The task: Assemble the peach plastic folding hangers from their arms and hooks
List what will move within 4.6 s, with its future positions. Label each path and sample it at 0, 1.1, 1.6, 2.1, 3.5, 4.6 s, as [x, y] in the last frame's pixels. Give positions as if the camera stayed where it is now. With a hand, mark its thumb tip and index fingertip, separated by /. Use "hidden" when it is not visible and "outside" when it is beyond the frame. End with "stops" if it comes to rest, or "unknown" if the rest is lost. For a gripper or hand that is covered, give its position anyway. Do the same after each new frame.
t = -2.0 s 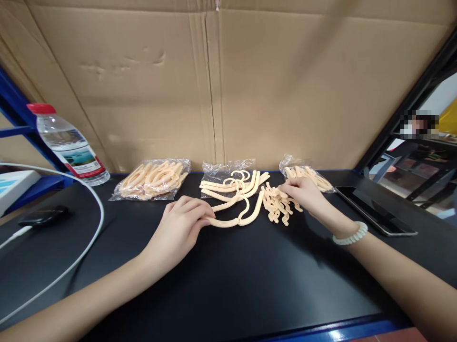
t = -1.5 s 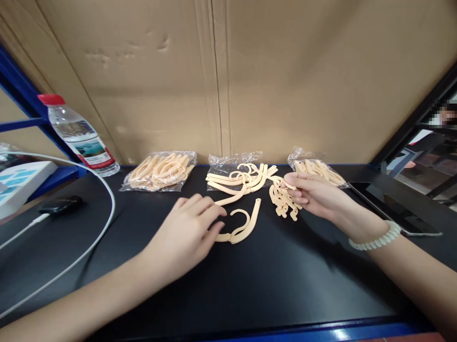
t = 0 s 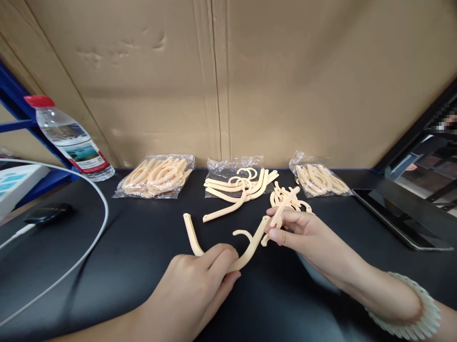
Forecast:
peach folding hanger: [230, 266] [243, 262] [218, 236] [205, 225] [196, 221] [199, 226]
peach notched hanger arm extension: [279, 211] [306, 203] [300, 211] [307, 201] [282, 212] [299, 208]
left hand: [230, 269]/[238, 269] [260, 272]/[259, 255] [233, 226]/[232, 232] [238, 237]/[234, 230] [228, 230]/[230, 228] [232, 230]/[228, 233]
right hand: [266, 232]/[273, 244] [279, 216]/[280, 223] [273, 219]/[273, 223] [285, 207]/[283, 213] [272, 226]/[279, 232] [271, 224]/[278, 225]

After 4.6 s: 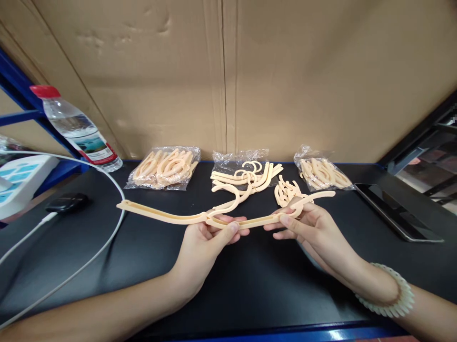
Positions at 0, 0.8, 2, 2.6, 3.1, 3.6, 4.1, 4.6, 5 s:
peach folding hanger: [208, 217] [251, 221] [247, 241] [245, 231] [246, 231] [246, 231] [245, 229] [242, 239] [239, 241]
peach notched hanger arm extension: [303, 202] [341, 205] [316, 217] [313, 217] [314, 214] [314, 214] [316, 221] stops
left hand: [241, 221]/[237, 223] [223, 215]/[213, 208] [212, 241]/[208, 231] [213, 232]/[213, 232] [222, 206]/[220, 201] [210, 200]/[213, 201] [200, 229]/[201, 224] [194, 236]/[198, 235] [222, 215]/[221, 205]
right hand: [278, 216]/[284, 217] [326, 218]/[320, 200] [323, 221]/[322, 219] [309, 225]/[308, 225] [306, 169]/[307, 176] [324, 166]/[330, 175] [329, 223]/[328, 218] [324, 223]/[327, 221] [309, 189]/[314, 195]

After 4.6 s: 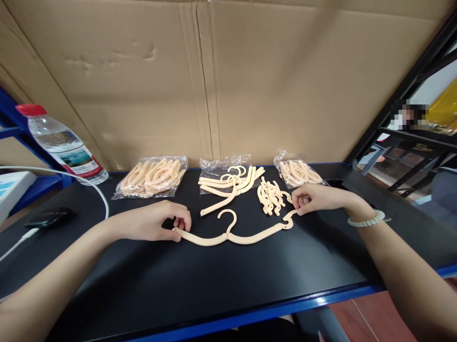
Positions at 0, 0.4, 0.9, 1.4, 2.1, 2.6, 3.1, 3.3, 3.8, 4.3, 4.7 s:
peach folding hanger: [234, 194] [234, 194] [231, 193] [236, 177] [231, 173] [208, 200] [205, 199] [214, 191] [226, 175] [203, 203] [203, 208]
peach notched hanger arm extension: [290, 216] [282, 209] stops
left hand: [182, 237]/[187, 236] [209, 216]/[208, 208] [204, 203]/[204, 204] [198, 193]/[196, 191] [197, 198]/[204, 187] [206, 202]/[216, 195] [205, 202]/[216, 196] [202, 206]/[202, 182] [197, 196]/[197, 188] [224, 211]/[224, 207] [223, 214]/[225, 212]
right hand: [299, 215]/[301, 213] [284, 187]/[289, 191] [281, 180]/[286, 186] [277, 177]/[275, 182] [268, 186]/[266, 188] [252, 210]/[250, 213] [245, 224]/[228, 216] [253, 213]/[237, 208] [263, 197]/[249, 194] [246, 221]/[240, 219] [272, 184]/[274, 189]

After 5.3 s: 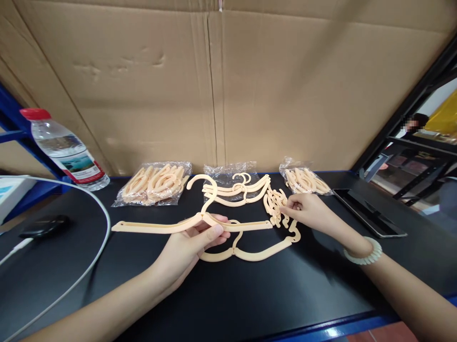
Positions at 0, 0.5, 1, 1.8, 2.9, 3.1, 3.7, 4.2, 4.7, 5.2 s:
peach notched hanger arm extension: [284, 206] [294, 194] [284, 202] [293, 200] [279, 209] [279, 210] [275, 213] [276, 209] [276, 209] [281, 206]
right hand: [280, 207]/[293, 216] [299, 179]/[299, 189] [283, 199]/[283, 194] [296, 185]/[292, 193] [274, 221]/[267, 215] [274, 226]/[264, 216] [272, 222]/[270, 228] [270, 218]/[270, 225] [269, 223]/[273, 225] [270, 225]/[277, 224]

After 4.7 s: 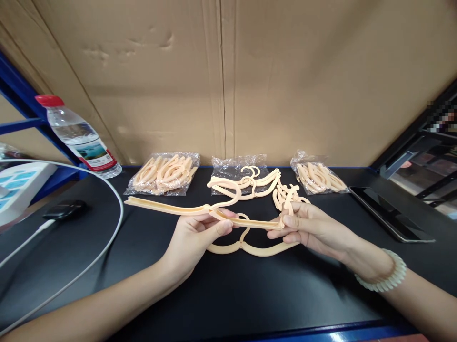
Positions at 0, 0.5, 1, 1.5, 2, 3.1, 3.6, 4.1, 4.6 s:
peach folding hanger: [209, 209] [211, 209] [209, 211] [205, 206] [239, 198] [241, 234] stops
peach notched hanger arm extension: [288, 204] [294, 202] [301, 202] [293, 199] [321, 192] [313, 222] [313, 221] [311, 220] [307, 223]
left hand: [234, 223]/[235, 219] [234, 222]/[235, 219] [235, 223]/[233, 224] [230, 215]/[229, 213] [215, 201]/[214, 196] [203, 237]/[205, 234] [204, 242]/[205, 240] [204, 242]/[205, 241] [210, 220]/[212, 218]
right hand: [280, 218]/[284, 221] [281, 221]/[288, 220] [280, 216]/[283, 217] [305, 189]/[303, 198] [334, 184]/[332, 183] [335, 230]/[325, 225] [333, 235]/[328, 229] [329, 231]/[323, 225] [315, 193]/[312, 192]

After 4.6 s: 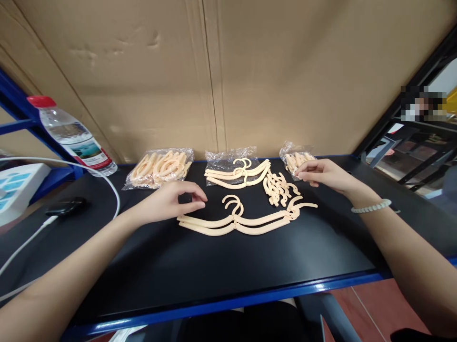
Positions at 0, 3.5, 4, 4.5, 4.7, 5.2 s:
left hand: [205, 206]/[206, 205] [211, 204]/[215, 207] [210, 201]/[213, 204] [209, 189]/[215, 184] [209, 187]/[216, 183] [212, 184]/[218, 180]

